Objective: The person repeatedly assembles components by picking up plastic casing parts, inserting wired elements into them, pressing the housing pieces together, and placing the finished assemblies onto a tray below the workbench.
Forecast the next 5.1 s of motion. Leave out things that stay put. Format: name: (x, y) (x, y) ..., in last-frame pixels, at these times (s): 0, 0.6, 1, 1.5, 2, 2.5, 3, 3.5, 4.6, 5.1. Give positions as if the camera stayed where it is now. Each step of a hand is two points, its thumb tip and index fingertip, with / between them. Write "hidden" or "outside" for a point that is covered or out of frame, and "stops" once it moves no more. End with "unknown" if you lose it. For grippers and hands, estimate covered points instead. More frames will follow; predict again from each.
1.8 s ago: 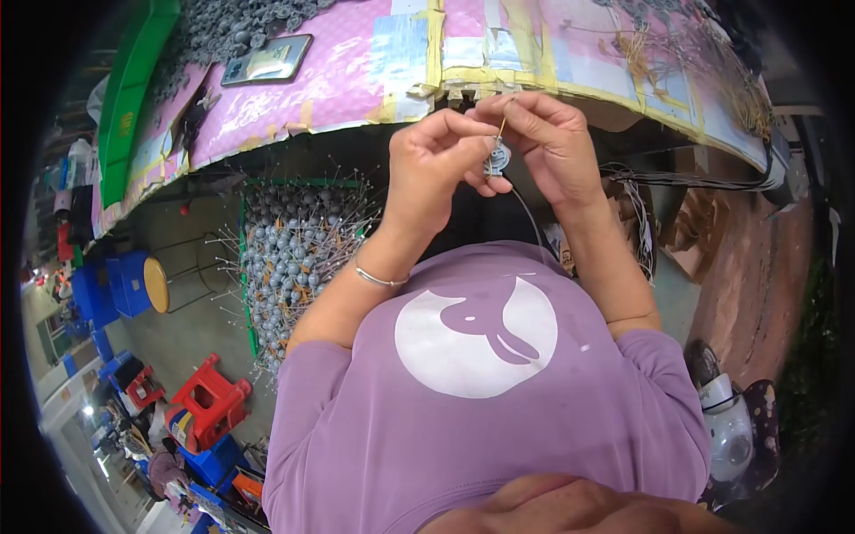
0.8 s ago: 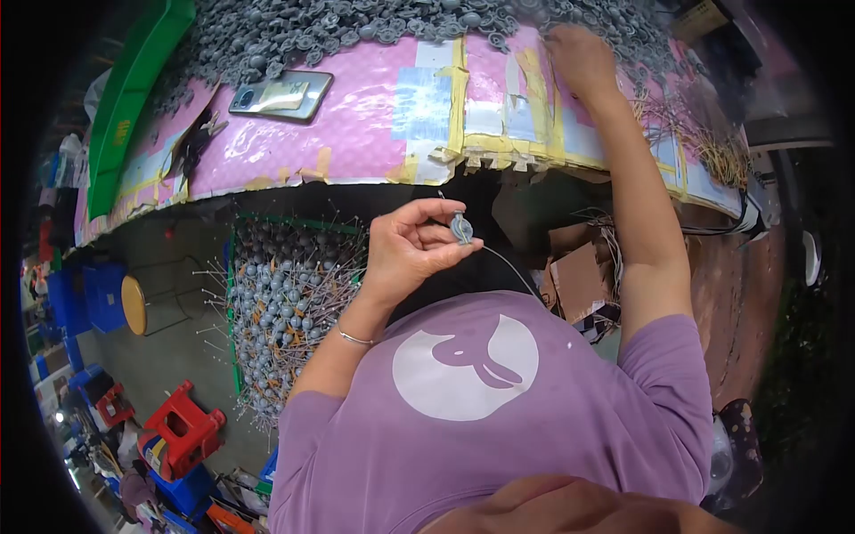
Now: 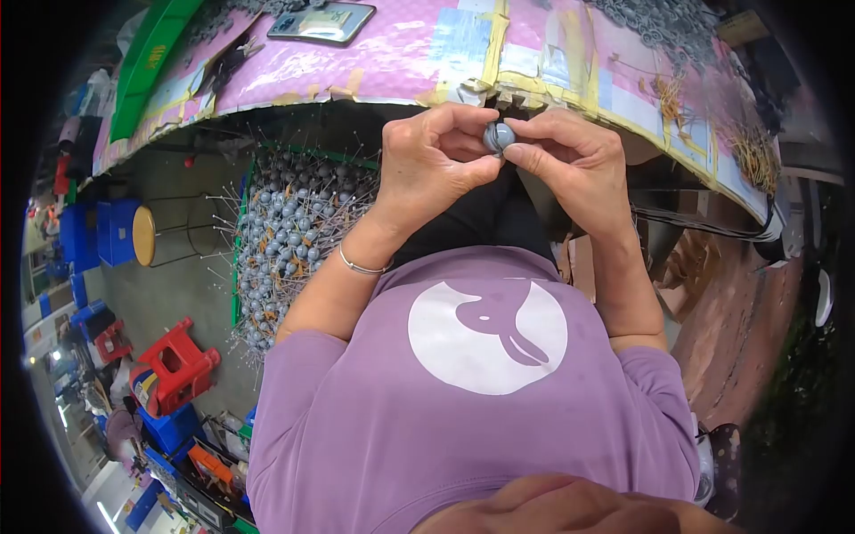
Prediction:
gray plastic casing base: (492, 138) (522, 118) (527, 110) (499, 175) (320, 230) hidden hidden hidden hidden hidden
thin wire with orange component: (528, 172) (532, 160) (552, 103) (522, 211) (356, 275) hidden hidden hidden hidden hidden
gray domed casing cap: (505, 135) (529, 114) (533, 107) (505, 172) (320, 225) hidden hidden hidden hidden hidden
gray plastic casing base: hidden hidden hidden hidden hidden hidden hidden hidden (482, 85) (519, 120)
thin wire with orange component: hidden hidden hidden hidden hidden hidden hidden hidden (644, 89) (576, 80)
left hand: (494, 156)/(492, 116) (515, 141)/(520, 93) (524, 124)/(516, 99) (493, 186)/(494, 161) (321, 254)/(312, 236) (277, 256)/(261, 235) (438, 13)/(433, 4) outside (472, 60)/(489, 69) (530, 132)/(529, 95)
right hand: (516, 148)/(511, 126) (542, 115)/(520, 98) (542, 114)/(536, 91) (522, 180)/(511, 159) (427, 212)/(398, 176) (511, 469)/(480, 516) (619, 342)/(614, 361) (541, 167)/(531, 157) (634, 107)/(638, 100) (567, 145)/(564, 124)

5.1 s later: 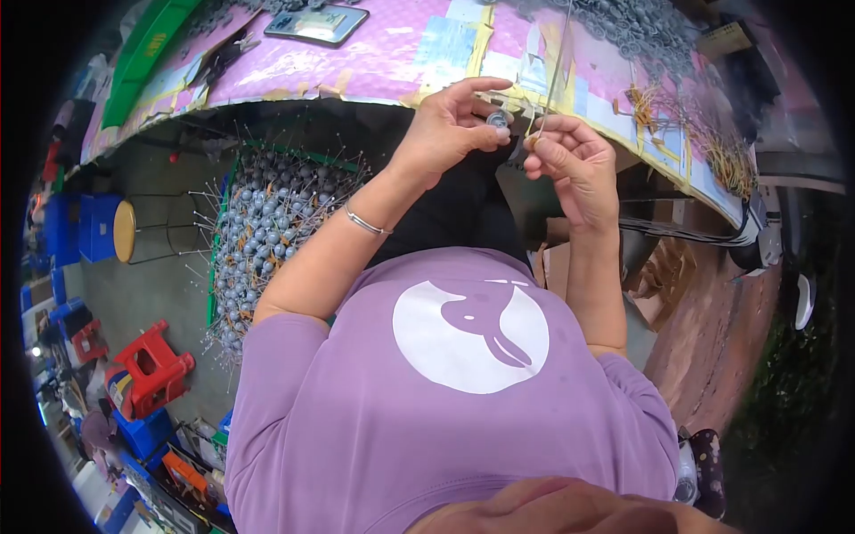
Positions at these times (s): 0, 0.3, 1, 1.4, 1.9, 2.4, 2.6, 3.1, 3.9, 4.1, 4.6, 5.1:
gray plastic casing base: (497, 120) (514, 127) (497, 127) (503, 141) (515, 163) (504, 142) (490, 136) (486, 163) (474, 144) (475, 149) (480, 143) (499, 132)
thin wire with orange component: (552, 83) (532, 103) (537, 111) (532, 174) (530, 207) (537, 181) (522, 175) (520, 202) hidden hidden hidden (498, 89)
gray domed casing cap: hidden hidden hidden hidden hidden hidden hidden hidden (489, 140) (483, 148) (493, 139) (505, 129)
left hand: (507, 131)/(508, 98) (512, 139)/(521, 110) (491, 119)/(500, 109) (496, 129)/(509, 122) (510, 143)/(521, 146) (507, 160)/(509, 125) (496, 155)/(496, 121) (492, 181)/(490, 148) (477, 163)/(473, 122) (476, 168)/(472, 131) (483, 160)/(479, 126) (489, 150)/(499, 107)
right hand: (541, 142)/(539, 124) (534, 159)/(530, 145) (525, 155)/(527, 148) (521, 140)/(518, 130) (539, 129)/(523, 122) (508, 108)/(498, 98) (587, 35)/(590, 26) (597, 43)/(608, 39) (497, 155)/(495, 129) (493, 162)/(491, 141) (501, 150)/(497, 130) (520, 124)/(503, 106)

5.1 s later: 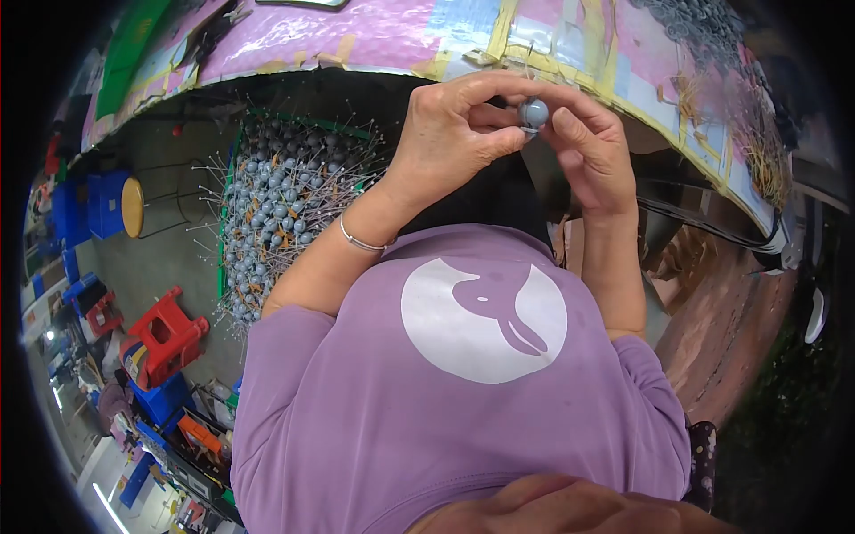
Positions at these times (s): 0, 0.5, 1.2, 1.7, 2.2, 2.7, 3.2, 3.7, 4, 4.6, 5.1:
gray plastic casing base: (529, 116) (537, 98) (466, 191) hidden hidden hidden hidden hidden hidden hidden hidden
thin wire with orange component: (530, 64) (560, 83) (508, 181) hidden hidden hidden hidden hidden hidden hidden hidden
gray domed casing cap: (536, 112) (544, 94) (473, 188) hidden hidden hidden hidden hidden hidden hidden hidden
gray plastic casing base: hidden hidden hidden hidden hidden hidden (472, 28) (503, 99) (496, 97) (521, 154) (524, 125)
thin wire with orange component: hidden hidden hidden hidden hidden (701, 93) (637, 67) (565, 70) (559, 82) (555, 211) (545, 186)
left hand: (515, 135)/(530, 86) (532, 116)/(527, 77) (454, 209)/(443, 189) (229, 300)/(212, 287) (321, 94)/(313, 70) outside (487, 37)/(481, 19) (506, 111)/(509, 76) (494, 100)/(500, 71) (517, 132)/(532, 124) (520, 134)/(530, 100)
right hand: (555, 110)/(535, 84) (550, 99)/(547, 67) (492, 187)/(479, 174) (462, 182)/(441, 153) (641, 107)/(660, 98) (689, 100)/(685, 97) (606, 51)/(617, 50) (537, 120)/(539, 108) (528, 127)/(530, 119) (529, 112)/(507, 104) (533, 92)/(516, 87)

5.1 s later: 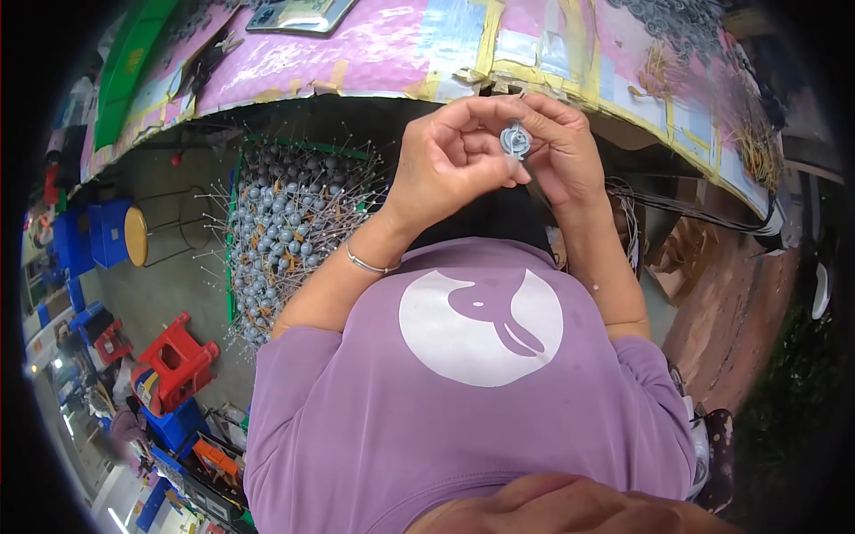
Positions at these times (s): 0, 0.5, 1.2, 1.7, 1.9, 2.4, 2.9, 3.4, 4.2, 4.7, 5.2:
gray plastic casing base: (516, 140) (498, 152) (466, 128) (464, 136) (466, 133) (514, 125) (503, 119) (440, 195) hidden hidden hidden
thin wire with orange component: (540, 196) (538, 195) (504, 170) (510, 138) (512, 126) (518, 95) (528, 108) (473, 254) hidden hidden hidden
gray domed casing cap: hidden hidden (500, 26) (475, 133) (475, 128) (520, 120) (509, 116) (445, 192) hidden hidden hidden
gray plastic casing base: hidden hidden hidden hidden hidden hidden hidden hidden hidden (474, 6) (493, 109)
thin wire with orange component: hidden hidden hidden hidden hidden hidden hidden hidden (640, 79) (625, 94) (557, 88)
left hand: (512, 150)/(519, 115) (500, 173)/(501, 130) (467, 149)/(461, 105) (465, 151)/(461, 114) (464, 144)/(468, 106) (510, 153)/(508, 94) (496, 136)/(487, 112) (435, 216)/(427, 200) outside (479, 7)/outside (489, 112)/(497, 85)
right hand: (522, 106)/(506, 102) (573, 3)/outside (510, 29)/(508, 5) (487, 141)/(482, 117) (483, 139)/(479, 118) (535, 115)/(505, 97) (546, 98)/(531, 94) (482, 172)/(464, 159) (615, 85)/(621, 84) (591, 109)/(595, 106) (527, 133)/(539, 134)

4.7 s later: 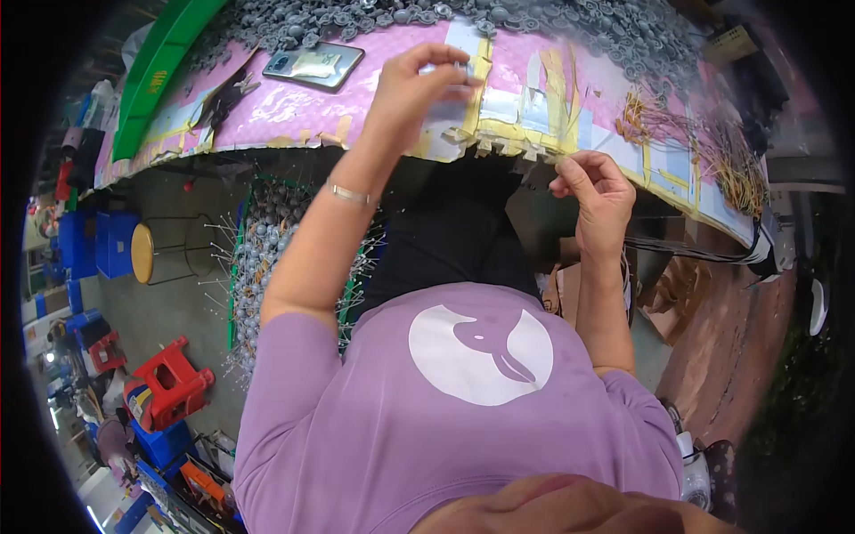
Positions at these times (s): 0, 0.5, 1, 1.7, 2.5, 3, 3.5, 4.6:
gray plastic casing base: (461, 69) (474, 168) (479, 183) (505, 209) (477, 212) (482, 205) (458, 188) (501, 168)
thin wire with orange component: (596, 144) (527, 147) (502, 245) (539, 259) (515, 243) (521, 238) hidden hidden
gray domed casing cap: hidden hidden hidden hidden hidden (542, 43) (469, 186) (507, 163)
left hand: (465, 70)/(465, 59) (469, 171)/(478, 145) (468, 175)/(484, 159) (501, 218)/(507, 190) (481, 233)/(481, 192) (485, 224)/(481, 185) (462, 205)/(457, 167) (499, 188)/(491, 134)
right hand: (564, 162)/(569, 158) (502, 189)/(513, 189) (497, 197)/(501, 188) (514, 169)/(494, 168) (541, 33)/(547, 25) (542, 44)/(546, 26) (479, 198)/(476, 175) (512, 165)/(505, 140)

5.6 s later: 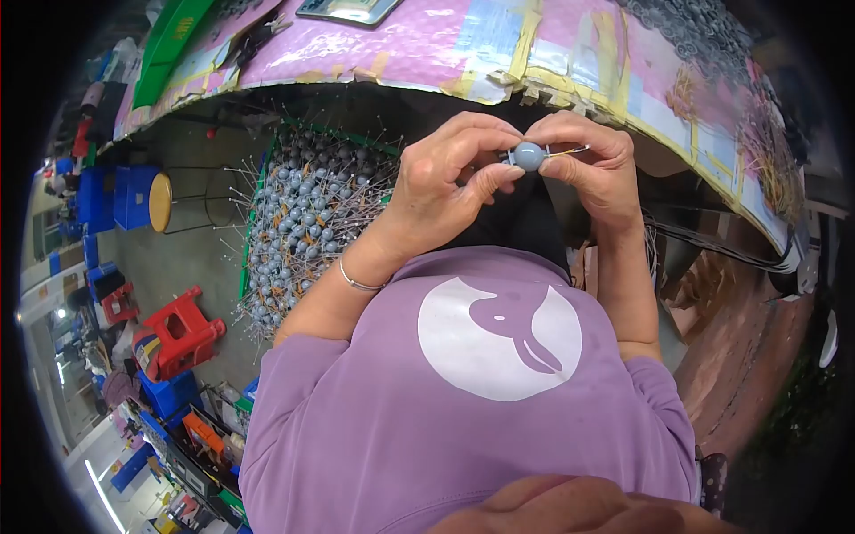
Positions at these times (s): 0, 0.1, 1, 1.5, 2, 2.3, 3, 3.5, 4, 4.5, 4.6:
gray plastic casing base: hidden hidden hidden hidden outside outside (542, 55) (559, 99) (556, 106) (580, 177) (578, 169)
thin wire with orange component: hidden hidden hidden hidden (665, 117) (649, 50) (676, 116) (626, 89) (572, 138) (599, 228) (593, 231)
left hand: (516, 167)/(518, 145) (511, 171)/(514, 156) (263, 219)/(253, 205) outside outside (521, 4)/outside (542, 62)/(543, 44) (557, 108)/(560, 81) (550, 100)/(561, 87) (578, 160)/(587, 158) (570, 150)/(580, 148)
right hand: (542, 165)/(533, 140) (538, 165)/(527, 143) (659, 87)/(669, 82) (718, 99)/(715, 97) (637, 134)/(633, 126) (604, 51)/(601, 48) (625, 121)/(627, 120) (572, 128)/(576, 125) (573, 146)/(576, 142) (598, 134)/(576, 127) (609, 128)/(591, 124)

